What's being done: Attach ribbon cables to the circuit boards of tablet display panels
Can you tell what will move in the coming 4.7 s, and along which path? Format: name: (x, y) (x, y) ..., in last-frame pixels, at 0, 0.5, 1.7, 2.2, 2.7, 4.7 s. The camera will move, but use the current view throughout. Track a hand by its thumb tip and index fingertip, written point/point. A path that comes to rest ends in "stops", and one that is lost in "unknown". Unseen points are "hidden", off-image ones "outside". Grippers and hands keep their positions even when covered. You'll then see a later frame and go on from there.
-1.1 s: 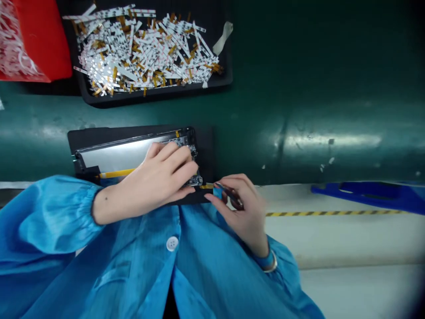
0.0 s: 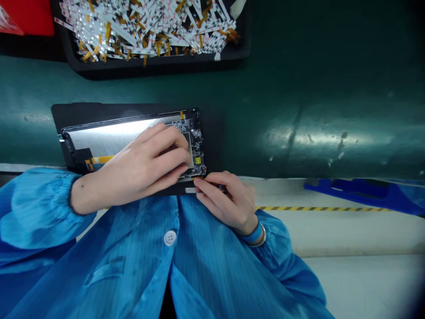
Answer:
metal tweezers: (205, 190) (201, 189) (210, 190) (242, 171) (304, 130) (275, 89)
tablet display panel on black pad: (131, 151) (131, 150) (131, 148) (137, 147) (147, 160) hidden
left hand: (187, 170)/(189, 167) (184, 168)/(188, 165) (181, 178)/(191, 180) (174, 171)/(196, 177) (109, 167)/(90, 112) unknown
right hand: (200, 186)/(192, 185) (197, 185)/(193, 183) (199, 181)/(199, 179) (216, 174)/(228, 176) (284, 126)/(289, 136) (265, 91)/(254, 104)

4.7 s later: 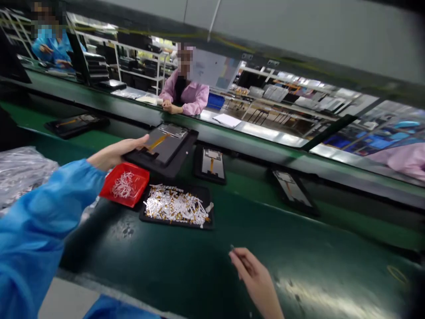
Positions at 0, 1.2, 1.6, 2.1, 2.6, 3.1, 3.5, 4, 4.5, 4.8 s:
metal tweezers: (236, 254) (190, 211) (193, 230) (201, 250) (194, 255) (195, 243) (209, 242) stops
tablet display panel on black pad: (162, 146) (142, 290) stops
white ribbon cable with orange tab: hidden (177, 211) (180, 229) (183, 247) (176, 247) (177, 249) (182, 252) (184, 252) stops
left hand: (151, 137)/(153, 152) (175, 219)/(173, 219) (179, 235)/(175, 240) (131, 191)/(118, 201) (166, 247)/(176, 247) (169, 250)/(179, 248) (171, 262)/(187, 256) (171, 262)/(185, 258) (173, 270)/(182, 267) (170, 271)/(184, 265)
right hand: (230, 255)/(229, 258) (181, 214)/(181, 215) (177, 240)/(176, 234) (189, 247)/(188, 249) (183, 253)/(181, 255) (185, 248)/(187, 246) (207, 229)/(204, 242) (194, 242)/(202, 239) stops

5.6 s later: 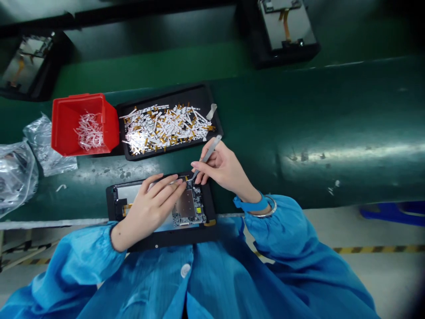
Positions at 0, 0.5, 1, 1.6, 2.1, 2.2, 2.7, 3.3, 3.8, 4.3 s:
metal tweezers: (207, 157) (207, 157) (244, 187) (232, 232) (232, 235) (238, 229) (238, 229) (226, 228) (224, 221) (224, 222)
tablet display panel on black pad: (161, 211) (161, 209) (162, 208) (158, 202) (159, 195) stops
white ribbon cable with orange tab: (185, 178) (185, 176) (186, 178) (187, 177) (184, 164) stops
left hand: (175, 196)/(185, 185) (173, 197)/(186, 186) (182, 205)/(189, 194) (198, 235)/(192, 215) (194, 229)/(191, 208) (195, 228)/(191, 207) (197, 232)/(191, 206) (195, 219)/(191, 202) (195, 217)/(191, 200) (196, 215)/(193, 200)
right hand: (189, 165)/(204, 158) (188, 166)/(203, 158) (231, 174)/(234, 193) (212, 229)/(216, 232) (218, 227)/(211, 211) (222, 219)/(214, 210) (220, 218)/(217, 218) (214, 216)/(206, 213) (210, 215)/(203, 214) (208, 214)/(205, 213)

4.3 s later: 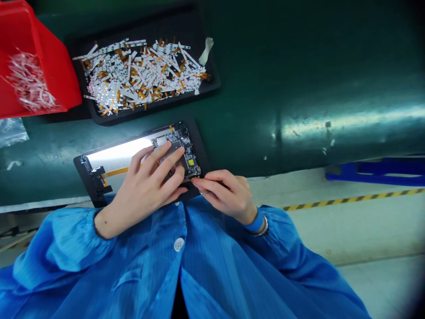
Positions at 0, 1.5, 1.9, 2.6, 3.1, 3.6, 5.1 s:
metal tweezers: (216, 188) (208, 189) (210, 186) (212, 188) (210, 190) (209, 191) (215, 199)
left hand: (185, 184)/(182, 168) (181, 186)/(182, 170) (179, 188)/(183, 171) (175, 190)/(186, 178) (174, 194)/(189, 181) (177, 196)/(190, 180) (179, 202)/(193, 181)
right hand: (199, 182)/(195, 181) (195, 180)/(192, 180) (196, 179)/(195, 179) (198, 180)/(198, 182) (196, 180)/(196, 183) (195, 180)/(194, 182) (201, 191)/(194, 182)

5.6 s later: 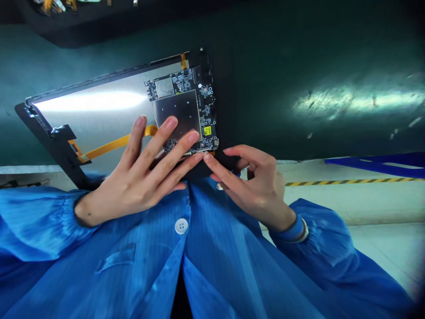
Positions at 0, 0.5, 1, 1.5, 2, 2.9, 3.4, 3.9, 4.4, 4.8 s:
tablet display panel on black pad: (126, 121) (126, 123) (126, 123) (124, 121) (126, 117) (129, 130) (126, 131) stops
left hand: (184, 188)/(204, 158) (181, 183)/(204, 158) (180, 185)/(202, 159) (177, 181)/(196, 161) (176, 177)/(198, 152) (180, 181)/(193, 159) (180, 178)/(198, 160) (180, 180)/(200, 163) (179, 182)/(200, 165) (179, 180)/(201, 160)
right hand: (216, 168)/(202, 158) (218, 171)/(205, 158) (212, 171)/(203, 156) (215, 171)/(201, 158) (213, 171)/(198, 156) (216, 175)/(204, 161) (214, 175)/(201, 164) (217, 180)/(202, 164) stops

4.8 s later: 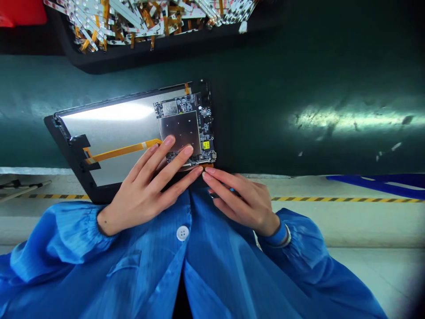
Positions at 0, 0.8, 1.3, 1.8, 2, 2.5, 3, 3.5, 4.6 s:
metal tweezers: (220, 193) (230, 197) (227, 196) (225, 195) (237, 188) (231, 187) (232, 185) (229, 185) (228, 183)
left hand: (180, 188)/(201, 171) (182, 185)/(203, 168) (180, 186)/(201, 169) (179, 187)/(199, 167) (180, 185)/(200, 170) (179, 187)/(194, 170) (178, 184)/(200, 169) (176, 183)/(193, 161) (178, 182)/(193, 162)
right hand: (215, 192)/(202, 175) (222, 189)/(205, 179) (218, 188)/(204, 177) (216, 191)/(203, 177) (220, 179)/(209, 168) (216, 176)/(206, 172) (216, 175)/(208, 175) (216, 174)/(205, 173) (208, 170)/(204, 170)

